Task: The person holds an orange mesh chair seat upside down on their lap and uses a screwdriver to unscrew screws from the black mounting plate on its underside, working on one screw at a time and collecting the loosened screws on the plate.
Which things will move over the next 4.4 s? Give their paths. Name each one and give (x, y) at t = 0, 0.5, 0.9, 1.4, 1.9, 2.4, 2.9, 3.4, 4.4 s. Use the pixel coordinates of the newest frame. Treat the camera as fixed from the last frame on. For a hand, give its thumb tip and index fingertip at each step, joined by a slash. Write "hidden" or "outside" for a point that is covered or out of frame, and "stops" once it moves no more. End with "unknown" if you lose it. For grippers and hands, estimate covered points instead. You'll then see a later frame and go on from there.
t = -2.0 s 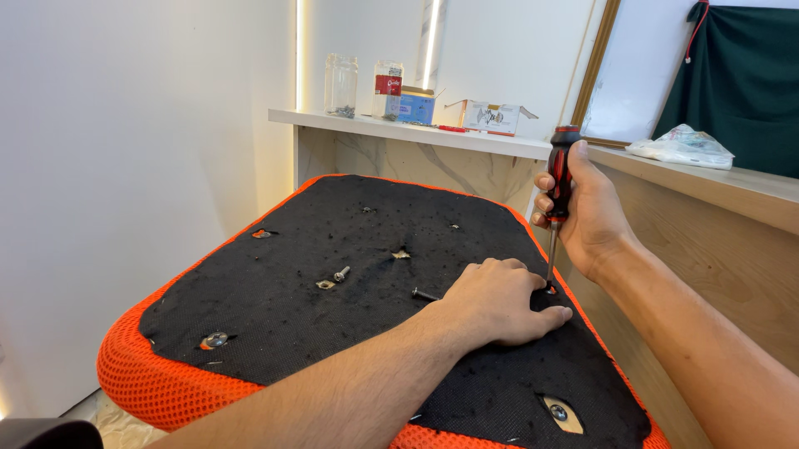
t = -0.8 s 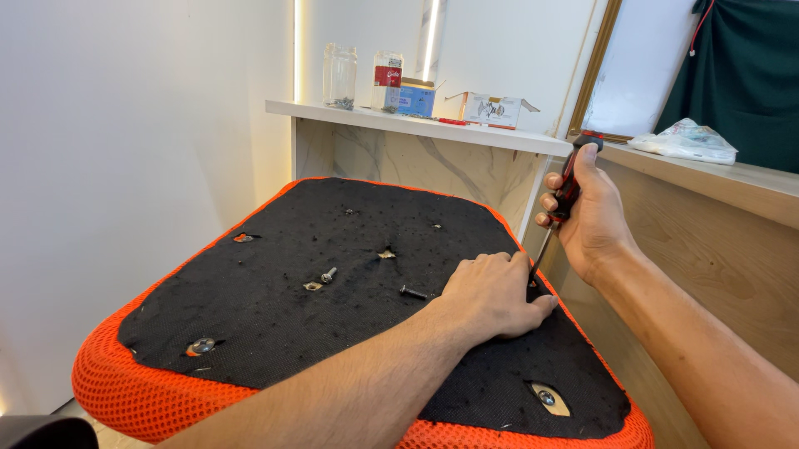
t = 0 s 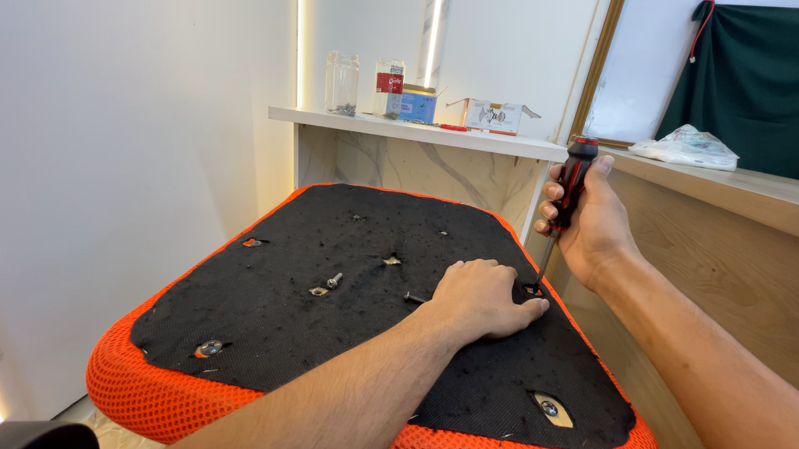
left hand: (543, 308)/(503, 299) (544, 309)/(506, 292) (543, 308)/(508, 290) stops
right hand: (613, 147)/(556, 174) (584, 151)/(553, 175) (591, 152)/(553, 174) (599, 147)/(549, 168) (598, 143)/(557, 172) (595, 147)/(549, 172) (601, 145)/(555, 176) (587, 146)/(556, 174) (586, 147)/(557, 174)

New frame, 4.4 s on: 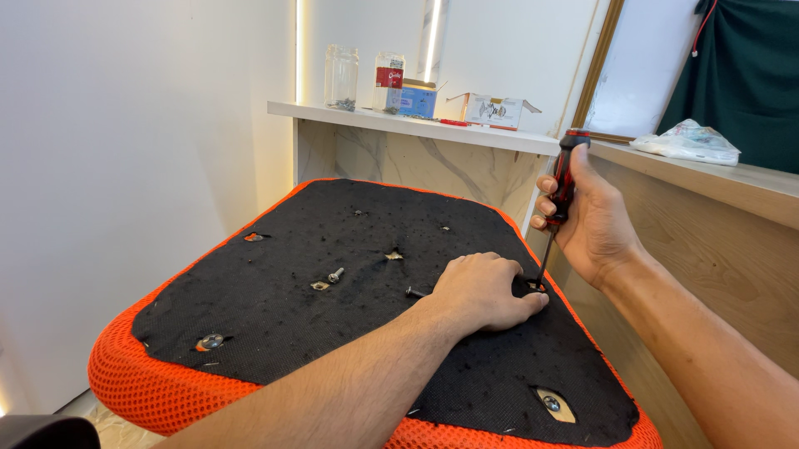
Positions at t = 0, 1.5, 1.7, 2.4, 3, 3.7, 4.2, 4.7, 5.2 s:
right hand: (588, 142)/(559, 170) (609, 143)/(552, 168) (595, 143)/(561, 166) (607, 143)/(555, 169) (608, 140)/(565, 168) (606, 146)/(563, 176) (617, 149)/(562, 173) (605, 147)/(572, 173) (611, 149)/(554, 172)

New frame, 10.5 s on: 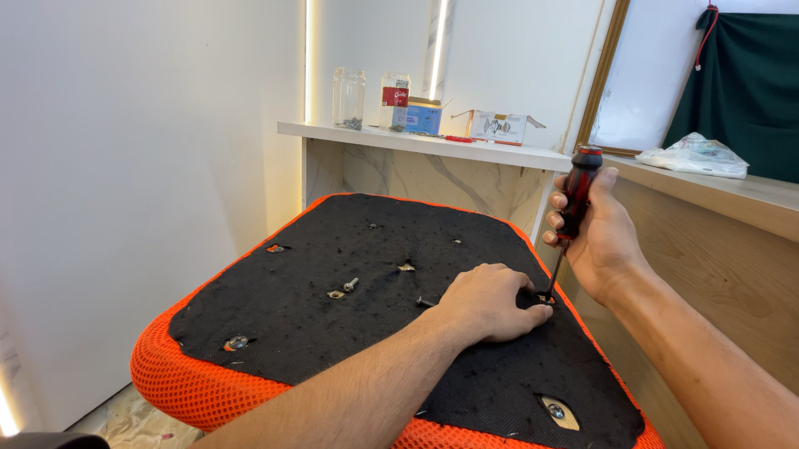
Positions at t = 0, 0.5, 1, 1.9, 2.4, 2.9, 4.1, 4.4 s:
right hand: (615, 163)/(560, 187) (615, 160)/(570, 183) (613, 160)/(559, 186) (604, 161)/(570, 182) (620, 160)/(565, 184) (613, 157)/(564, 185) (609, 160)/(573, 182) (627, 163)/(578, 183)

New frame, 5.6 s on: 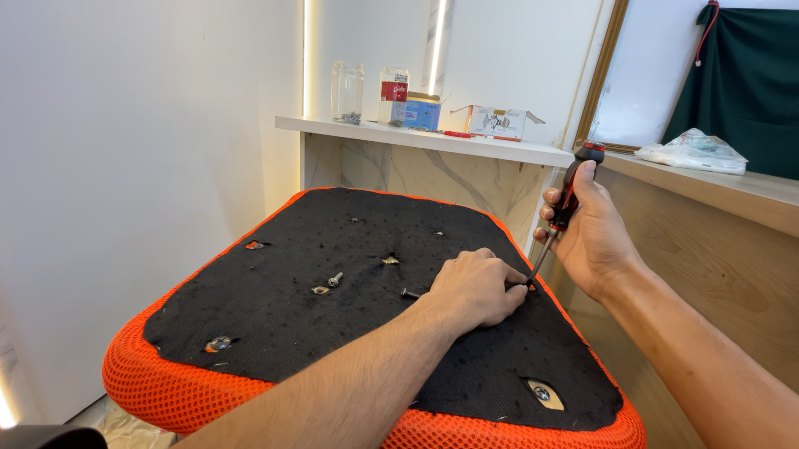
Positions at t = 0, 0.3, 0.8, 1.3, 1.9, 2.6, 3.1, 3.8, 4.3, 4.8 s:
left hand: (522, 293)/(521, 282) (527, 295)/(522, 284) (527, 297)/(523, 286) (528, 297)/(524, 286) (534, 300)/(508, 281) (533, 300)/(496, 294) (533, 299)/(498, 292) stops
right hand: (597, 157)/(561, 182) (615, 162)/(564, 183) (608, 161)/(573, 180) (616, 161)/(562, 178) (616, 154)/(568, 176) (625, 155)/(570, 178) (625, 155)/(576, 177) (620, 152)/(569, 174) (618, 155)/(558, 180) (610, 155)/(569, 176)

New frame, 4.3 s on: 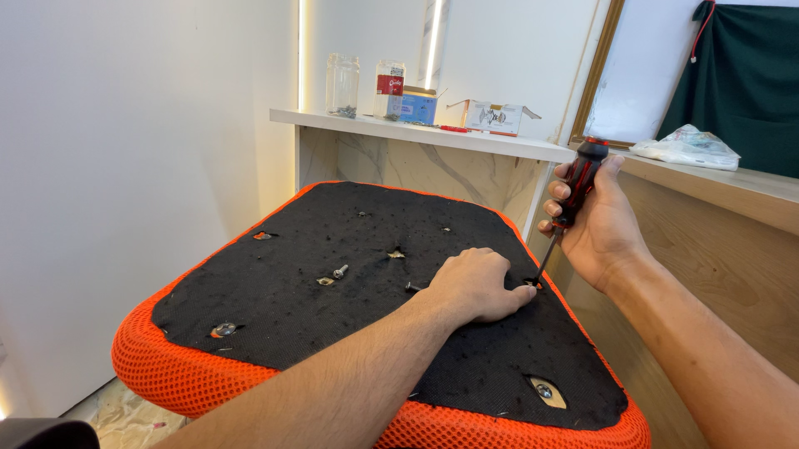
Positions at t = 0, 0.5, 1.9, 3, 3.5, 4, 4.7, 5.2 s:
right hand: (622, 150)/(562, 176) (615, 150)/(572, 171) (614, 157)/(569, 180) (629, 159)/(569, 180) (619, 159)/(579, 178) (628, 161)/(570, 180) (627, 158)/(572, 178) (617, 157)/(563, 177)

